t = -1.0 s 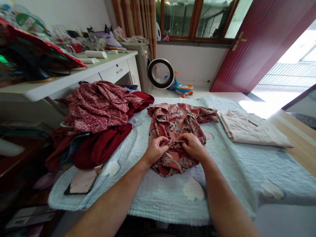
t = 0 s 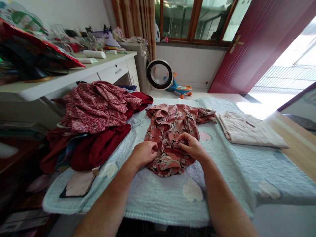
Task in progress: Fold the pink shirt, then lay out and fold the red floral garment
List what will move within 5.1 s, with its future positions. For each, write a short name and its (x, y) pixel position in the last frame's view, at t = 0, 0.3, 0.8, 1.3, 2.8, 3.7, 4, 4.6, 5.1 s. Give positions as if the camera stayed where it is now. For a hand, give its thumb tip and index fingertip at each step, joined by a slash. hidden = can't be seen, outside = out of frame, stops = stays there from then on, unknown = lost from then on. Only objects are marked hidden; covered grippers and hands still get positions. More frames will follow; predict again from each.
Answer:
left hand: (156, 153)/(156, 152) (155, 147)/(160, 149) (148, 142)/(152, 142) (157, 143)/(159, 144) (165, 141)/(166, 142) (170, 143)/(166, 143) (170, 145)/(166, 144) (170, 147)/(169, 146) (172, 144)/(168, 146)
right hand: (180, 145)/(178, 141) (178, 144)/(176, 141) (176, 142)/(174, 143) (175, 141)/(173, 141) (170, 142)/(169, 143) (170, 144)/(169, 143) (171, 144)/(168, 142) (170, 143)/(171, 145) (171, 142)/(171, 140)

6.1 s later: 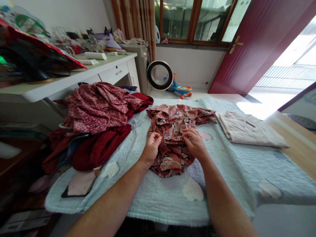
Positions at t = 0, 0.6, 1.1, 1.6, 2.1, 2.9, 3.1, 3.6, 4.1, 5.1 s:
left hand: (163, 137)/(160, 138) (167, 146)/(165, 142) (168, 150)/(167, 152) (168, 140)/(163, 141) (168, 137)/(167, 140) (174, 139)/(172, 142) (171, 135)/(171, 135) (180, 136)/(181, 135) (179, 136)/(181, 135) (178, 135)/(179, 136)
right hand: (184, 138)/(181, 139) (187, 134)/(187, 134) (184, 139)/(183, 136) (178, 139)/(176, 138) (178, 137)/(176, 135) (180, 137)/(177, 137) (179, 137)/(177, 137) (182, 135)/(180, 134) (181, 136)/(179, 135) (179, 136)/(179, 135)

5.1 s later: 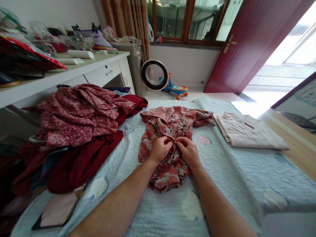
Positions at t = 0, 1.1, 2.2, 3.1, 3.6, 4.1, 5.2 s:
left hand: (174, 142)/(176, 143) (174, 142)/(176, 142) (174, 144)/(176, 143) (174, 145)/(177, 144) (176, 143)/(175, 145) (176, 145)/(174, 144) (172, 145)/(172, 148)
right hand: (176, 142)/(175, 141) (179, 143)/(176, 141) (175, 143)/(176, 143) (178, 141)/(177, 142) (177, 142)/(179, 138) (176, 144)/(178, 139) (184, 138)/(180, 139)

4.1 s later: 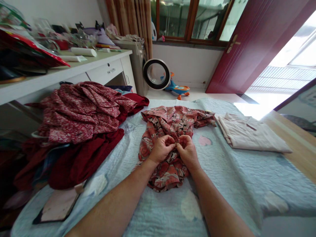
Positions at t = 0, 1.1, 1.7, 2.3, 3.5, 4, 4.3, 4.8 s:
red floral button-up shirt: (168, 134) (168, 135) (170, 136) (173, 139) (174, 140) (173, 141) (173, 141) (172, 137)
left hand: (177, 145)/(175, 143) (172, 145)/(172, 148) (177, 158)/(179, 158) (172, 148)/(168, 140) (169, 138)/(169, 138) (165, 139)/(165, 136) (169, 139)/(169, 137) (178, 145)/(177, 143)
right hand: (177, 144)/(179, 139) (184, 138)/(180, 139) (187, 142)/(185, 139) (192, 142)/(190, 139) (186, 142)/(186, 139) (180, 146)/(177, 142) (180, 144)/(178, 143) (177, 144)/(178, 143)

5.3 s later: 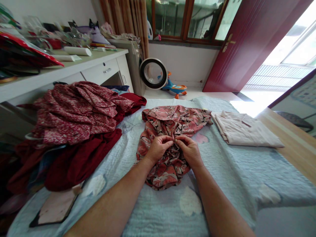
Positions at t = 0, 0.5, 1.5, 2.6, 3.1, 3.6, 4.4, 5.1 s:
red floral button-up shirt: (169, 135) (169, 135) (168, 135) (171, 137) (171, 137) (169, 141) (170, 144) (175, 155)
left hand: (175, 143)/(175, 141) (174, 142)/(175, 141) (175, 144)/(174, 144) (174, 148)/(174, 144) (178, 151)/(176, 150) (130, 163)/(141, 150) (140, 164)/(144, 167) (141, 166)/(145, 161)
right hand: (176, 141)/(175, 139) (176, 141)/(176, 142) (175, 140)/(175, 145) (185, 138)/(185, 136) (188, 139)/(188, 135) (187, 142)/(187, 136) (193, 169)/(190, 171) (209, 164)/(209, 168)

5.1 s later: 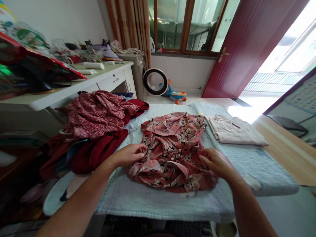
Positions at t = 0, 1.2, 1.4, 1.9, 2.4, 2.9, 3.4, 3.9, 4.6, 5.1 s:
left hand: (145, 156)/(148, 154) (164, 119)/(162, 117) (162, 134)/(163, 132) (166, 118)/(168, 119) (176, 118)/(179, 109) (174, 137)/(175, 133) (150, 170)/(151, 167) (138, 174)/(149, 169) (154, 177)/(157, 173) (150, 172)/(151, 173)

